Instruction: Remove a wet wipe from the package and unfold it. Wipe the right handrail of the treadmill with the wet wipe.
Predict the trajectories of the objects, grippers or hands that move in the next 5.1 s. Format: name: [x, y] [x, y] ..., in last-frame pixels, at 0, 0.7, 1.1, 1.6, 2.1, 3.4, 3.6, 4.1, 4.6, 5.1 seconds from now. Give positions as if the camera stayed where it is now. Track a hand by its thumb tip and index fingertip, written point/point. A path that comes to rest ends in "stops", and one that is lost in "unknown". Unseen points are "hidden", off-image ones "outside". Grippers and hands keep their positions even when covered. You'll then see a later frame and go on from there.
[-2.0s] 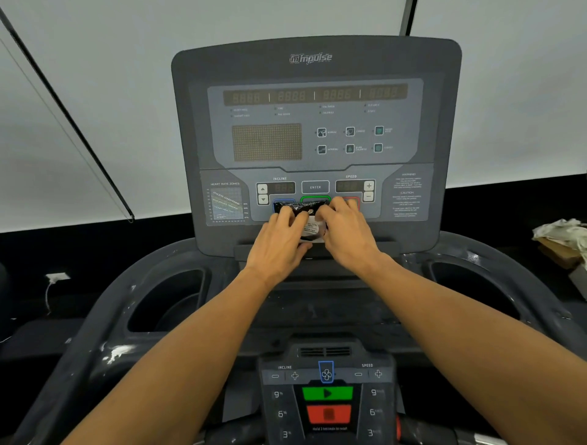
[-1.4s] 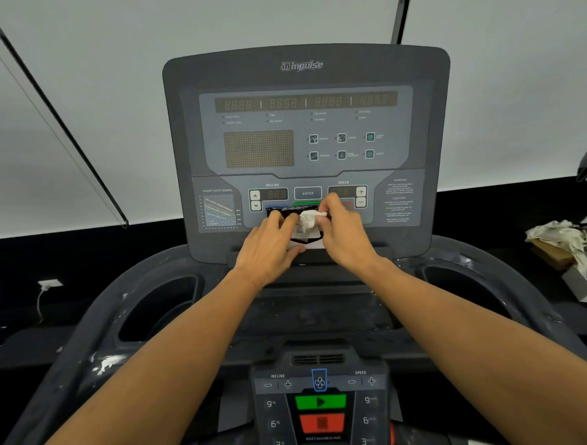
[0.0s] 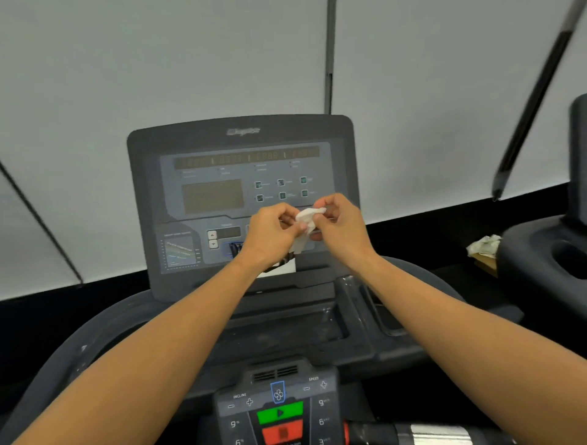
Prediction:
white wet wipe: [306, 223] outside hidden hidden hidden hidden hidden hidden hidden hidden
left hand: [309, 226]/[306, 222] outside outside unknown
right hand: [314, 219]/[317, 208] outside unknown

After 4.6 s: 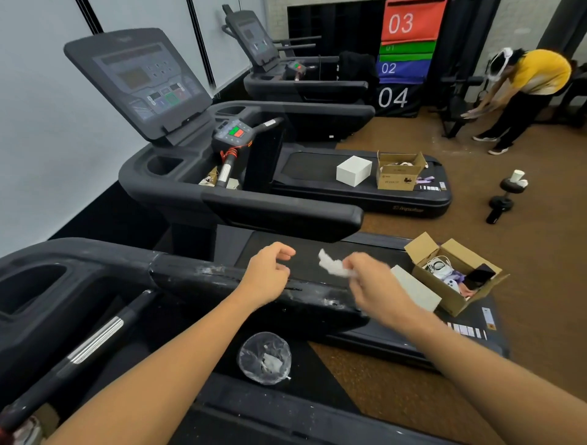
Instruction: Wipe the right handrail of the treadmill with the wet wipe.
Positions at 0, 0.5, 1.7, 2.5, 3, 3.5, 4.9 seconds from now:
white wet wipe: [336, 266] [322, 297] [275, 287] [282, 286] [324, 301] [261, 290] [243, 295]
left hand: [286, 270]/[296, 254] [286, 293]/[285, 273] [222, 309]/[227, 268] [223, 307]/[230, 269] [235, 292]/[229, 269] [221, 284]/[225, 270] [172, 296]/[178, 266]
right hand: [350, 291]/[345, 288] [329, 299]/[337, 282] [268, 295]/[290, 282] [251, 287]/[286, 288] [317, 326]/[333, 286] [250, 338]/[245, 298] [249, 309]/[235, 279]

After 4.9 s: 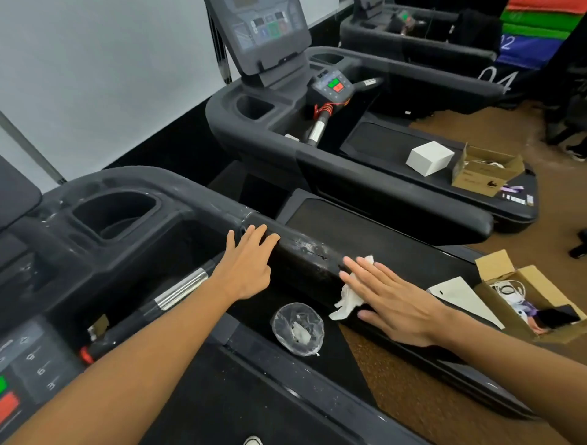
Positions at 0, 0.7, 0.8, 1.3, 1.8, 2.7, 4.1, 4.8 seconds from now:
white wet wipe: [353, 290] [324, 247] [314, 241] [387, 278] [377, 266] [388, 296] [390, 297] [299, 259]
left hand: [263, 264]/[274, 232] [248, 255]/[265, 221] [249, 253]/[264, 220] [247, 255]/[262, 220] [251, 257]/[265, 220] [228, 241]/[242, 206] stops
right hand: [358, 308]/[346, 268] [268, 254]/[300, 236] [260, 251]/[289, 230] [365, 297]/[385, 273] [319, 259]/[348, 269] [387, 346]/[366, 303] [392, 350]/[368, 313] [310, 313]/[296, 285]

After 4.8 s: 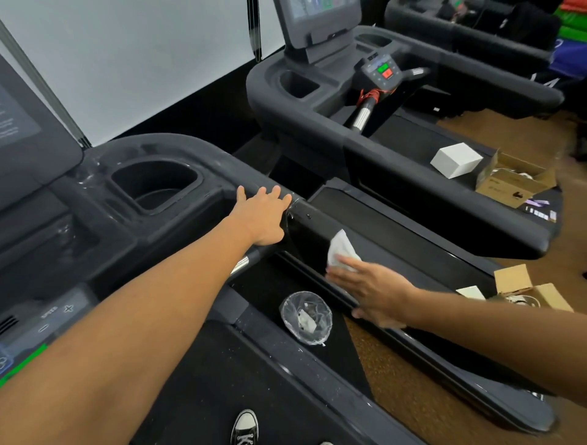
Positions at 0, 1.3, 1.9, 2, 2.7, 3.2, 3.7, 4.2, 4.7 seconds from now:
white wet wipe: [342, 254] [304, 211] [286, 210] [290, 210] [294, 240] [290, 231] [306, 212] [400, 254] [512, 326]
left hand: [274, 227]/[288, 193] [269, 223]/[282, 172] [267, 221]/[280, 172] [268, 221]/[280, 171] [264, 223]/[281, 174] [267, 223]/[281, 175] [288, 225]/[300, 192] [297, 234]/[288, 207] [441, 304]/[453, 277]
right hand: [350, 311]/[336, 280] [293, 230]/[293, 201] [294, 225]/[296, 205] [296, 229]/[297, 199] [316, 267]/[296, 242] [308, 251]/[289, 219] [313, 209]/[321, 214] [393, 242]/[394, 256] [505, 339]/[516, 335]

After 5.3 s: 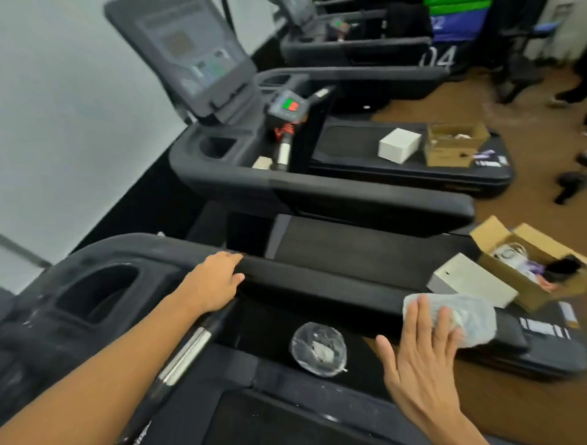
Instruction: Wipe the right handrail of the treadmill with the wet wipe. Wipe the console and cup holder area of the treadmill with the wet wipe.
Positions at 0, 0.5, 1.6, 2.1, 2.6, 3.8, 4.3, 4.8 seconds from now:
white wet wipe: [451, 318] [261, 264] [380, 302] [343, 312] [397, 310] [209, 257] [138, 241] [222, 259]
left hand: [237, 273]/[235, 255] [211, 282]/[205, 261] [246, 269]/[223, 273] [246, 269]/[221, 268] [228, 278]/[212, 264] [164, 286]/[157, 256] [149, 285]/[140, 262] [142, 292]/[134, 269]
right hand: [376, 334]/[404, 304] [215, 297]/[236, 261] [390, 354]/[365, 328] [390, 348]/[372, 327] [414, 347]/[380, 334] [207, 272]/[214, 249] [140, 255]/[133, 232] [215, 271]/[221, 255]

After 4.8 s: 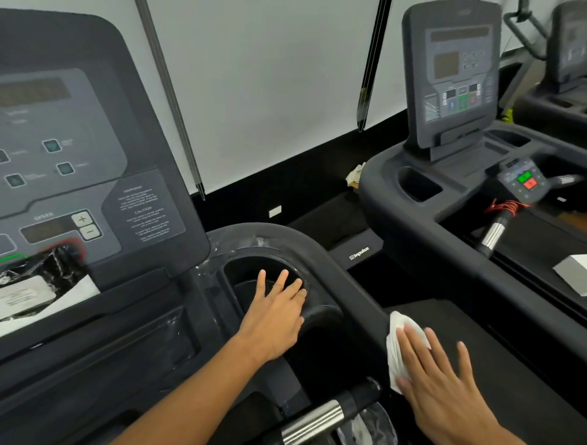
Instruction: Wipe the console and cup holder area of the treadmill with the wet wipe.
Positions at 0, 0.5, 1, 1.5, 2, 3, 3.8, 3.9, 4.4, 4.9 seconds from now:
white wet wipe: [405, 347] [289, 249] [247, 231] [309, 274] [215, 261] [214, 256] [299, 265] [306, 276] [241, 330] [302, 302]
left hand: [302, 315]/[304, 284] [291, 317]/[277, 269] [250, 310]/[209, 270] [223, 344]/[196, 299] [213, 351]/[195, 303] [195, 367]/[166, 314] [195, 367]/[164, 312] [196, 365]/[165, 313] [197, 364]/[169, 313] [198, 363]/[172, 312]
right hand: [399, 364]/[397, 334] [301, 264]/[281, 241] [256, 244]/[243, 223] [322, 301]/[309, 273] [200, 274]/[197, 247] [179, 290]/[194, 261] [304, 279]/[299, 262] [311, 296]/[311, 274] [238, 356]/[232, 340] [312, 328]/[299, 302]

